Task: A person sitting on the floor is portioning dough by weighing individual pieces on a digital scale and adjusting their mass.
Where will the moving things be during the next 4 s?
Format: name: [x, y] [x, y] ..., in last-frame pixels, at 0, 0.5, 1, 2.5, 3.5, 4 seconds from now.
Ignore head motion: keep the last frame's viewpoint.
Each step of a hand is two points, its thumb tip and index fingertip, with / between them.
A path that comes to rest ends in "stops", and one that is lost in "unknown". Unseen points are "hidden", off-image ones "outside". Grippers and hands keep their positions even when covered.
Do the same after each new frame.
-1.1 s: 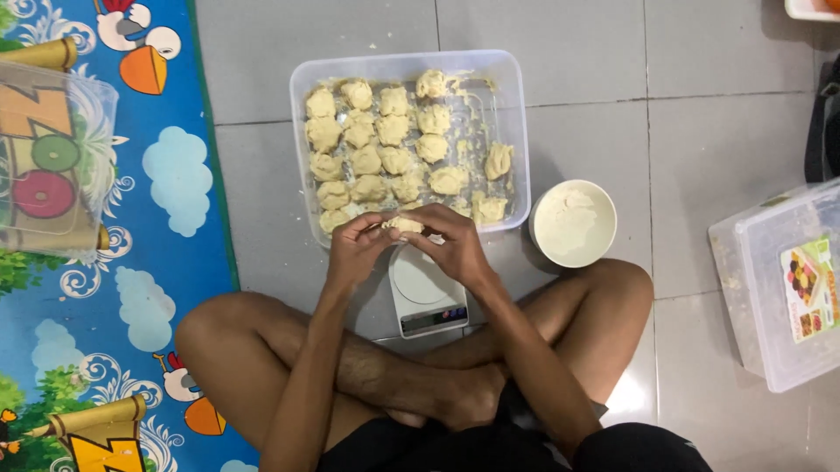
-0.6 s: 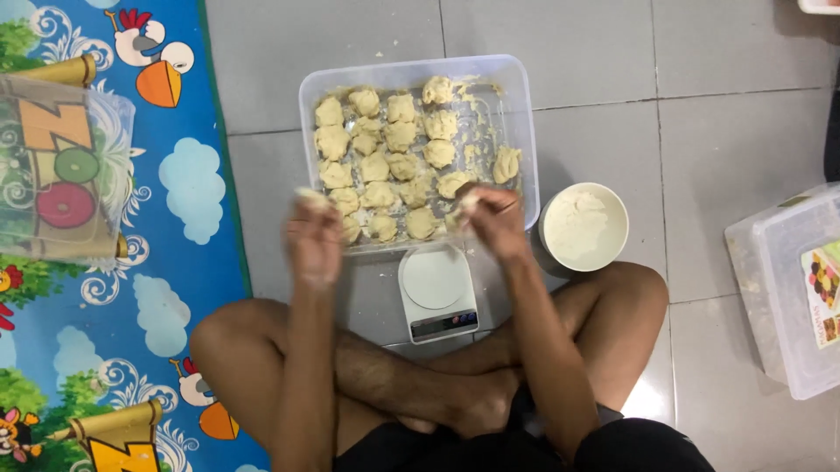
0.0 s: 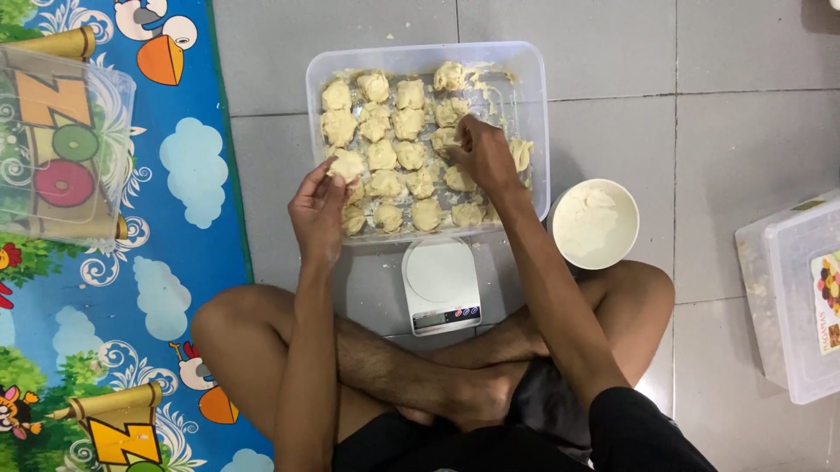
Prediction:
white digital kitchen scale: [441, 285] [441, 285] [441, 285] [441, 285] [447, 304] [447, 289]
piece of pale yellow dough: [345, 165] [404, 130] [354, 128] hidden hidden hidden
left hand: [338, 179]/[331, 160] [415, 126]/[411, 116] [364, 129]/[359, 118] [370, 203]/[373, 190] [422, 291]/[413, 274] [418, 279]/[408, 253]
right hand: [447, 153]/[460, 140] [461, 158]/[461, 135] [423, 105]/[418, 115] [410, 150]/[410, 154] [474, 298]/[471, 271] [463, 331]/[461, 294]

